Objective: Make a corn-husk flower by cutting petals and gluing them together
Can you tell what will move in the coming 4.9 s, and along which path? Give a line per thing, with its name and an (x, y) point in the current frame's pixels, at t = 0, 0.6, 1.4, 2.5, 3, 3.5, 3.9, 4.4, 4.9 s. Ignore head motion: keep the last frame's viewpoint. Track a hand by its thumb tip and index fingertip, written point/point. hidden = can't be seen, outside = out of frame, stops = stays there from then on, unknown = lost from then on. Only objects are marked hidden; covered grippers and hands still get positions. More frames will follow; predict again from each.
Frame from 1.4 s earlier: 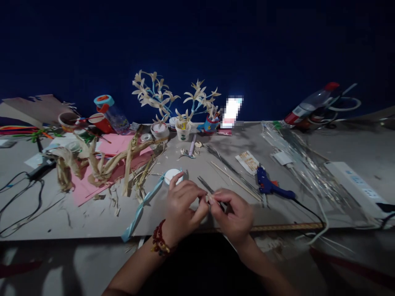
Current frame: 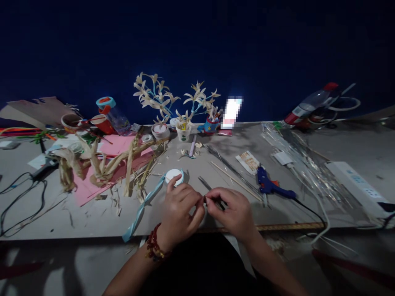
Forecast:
short corn-husk petal: (205, 200) (208, 196) (204, 201) (206, 195) (203, 202) (205, 201) (201, 201) (205, 212) (205, 212)
left hand: (202, 198)/(203, 206) (199, 197)/(202, 205) (199, 198)/(201, 206) (199, 198)/(200, 206) (198, 198)/(200, 207) (193, 197)/(204, 196) (199, 201)/(198, 202) (204, 205)/(200, 209) (202, 205)/(198, 209)
right hand: (210, 197)/(207, 202) (212, 198)/(208, 194) (205, 196)/(205, 202) (215, 193)/(214, 197) (205, 196)/(203, 200) (209, 204)/(207, 204) (207, 206)/(207, 208) (207, 210)/(210, 216) (207, 211)/(209, 214)

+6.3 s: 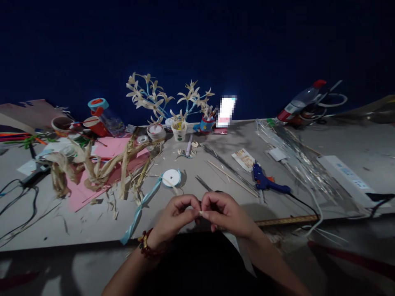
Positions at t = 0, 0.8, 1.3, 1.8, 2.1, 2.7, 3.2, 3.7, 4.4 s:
left hand: (201, 211)/(198, 217) (204, 215)/(202, 217) (200, 209)/(200, 211) (201, 211)/(197, 214) (203, 213)/(199, 216) (202, 216)/(198, 219) (199, 214)/(195, 218) (196, 213)/(193, 218) (194, 209)/(193, 211)
right hand: (200, 213)/(205, 215) (206, 214)/(209, 215) (210, 211)/(212, 211) (210, 212)/(213, 213) (208, 213)/(208, 216) (206, 216)/(207, 218) (210, 211)/(208, 215) (217, 205)/(215, 210) (204, 212)/(206, 214)

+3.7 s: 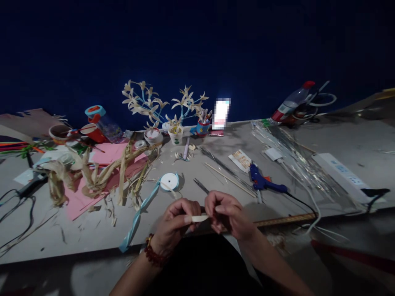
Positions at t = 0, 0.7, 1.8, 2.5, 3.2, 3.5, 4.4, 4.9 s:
black-handled scissors: (207, 191) (207, 191) (209, 195) (214, 212) (208, 222) (208, 221) (209, 218) (210, 217)
short corn-husk petal: (199, 219) (196, 215) (186, 198) stops
left hand: (192, 216)/(190, 222) (190, 212)/(190, 214) (190, 200)/(186, 202) (188, 198)/(185, 202) (191, 199)/(185, 205) (189, 199)/(183, 205) stops
right hand: (212, 207)/(211, 212) (200, 215)/(203, 217) (219, 205)/(218, 202) (211, 223)/(214, 218) (208, 238)/(209, 231) (208, 238)/(215, 234) (214, 229)/(218, 222) (217, 226)/(220, 222)

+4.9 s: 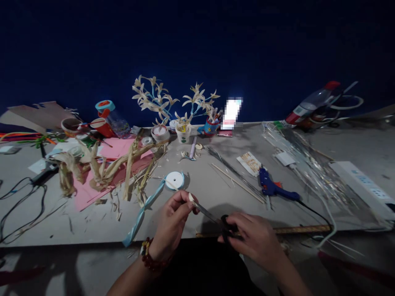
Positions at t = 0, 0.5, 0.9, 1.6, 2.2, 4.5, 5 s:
black-handled scissors: (216, 220) (217, 220) (221, 220) (213, 198) hidden (219, 193) (219, 193)
left hand: (195, 201)/(192, 205) (195, 202)/(192, 205) (195, 202)/(192, 206) (196, 200)/(194, 205) (198, 201)/(203, 204) unknown
right hand: (224, 231)/(227, 227) (224, 230)/(228, 228) (225, 226)/(230, 226) (229, 207)/(224, 202) (206, 202)/(200, 198) (173, 232)/(171, 221) (172, 237)/(171, 226)

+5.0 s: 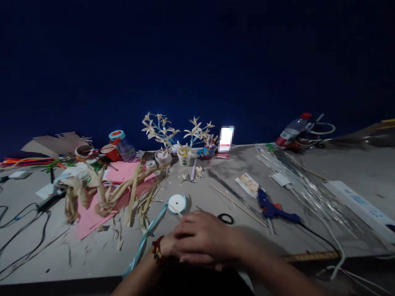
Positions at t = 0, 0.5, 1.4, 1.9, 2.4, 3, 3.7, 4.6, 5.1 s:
black-handled scissors: (218, 217) (218, 217) (218, 217) (218, 217) (218, 217) (218, 217) (213, 223) (220, 241) (225, 236)
long narrow corn-husk strip: (177, 211) (177, 211) (178, 213) (185, 210) (195, 223) (195, 210) (178, 202) (184, 197) (198, 200)
right hand: (177, 264)/(175, 252) (182, 247)/(185, 239) (186, 220)/(187, 217) (190, 213)/(192, 218) (202, 217)/(201, 226) (198, 228)/(201, 234) (226, 231)/(223, 226) (221, 257)/(224, 254) (224, 253)/(225, 247)

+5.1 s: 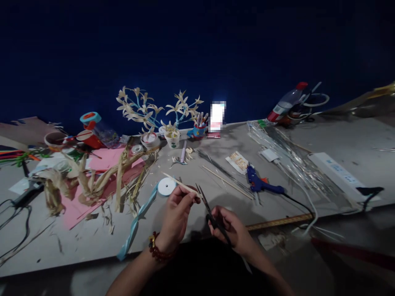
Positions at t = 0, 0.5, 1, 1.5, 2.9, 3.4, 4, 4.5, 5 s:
black-handled scissors: (210, 215) (217, 217) (223, 218) (220, 218) (218, 219) stops
long narrow corn-husk strip: (181, 183) (188, 184) (191, 183) (193, 185) (192, 185) (191, 186) (191, 185) (193, 185) (195, 187)
left hand: (196, 192)/(191, 195) (202, 193)/(198, 196) (205, 195)/(201, 198) (206, 199)/(203, 204) (204, 198)/(200, 203) (203, 197)/(201, 202) (203, 197)/(200, 202) (205, 200)/(201, 205) (207, 203)/(201, 209)
right hand: (210, 230)/(213, 222) (217, 232)/(218, 227) (220, 226)/(226, 226) (220, 232)/(222, 227) (217, 233)/(225, 230) stops

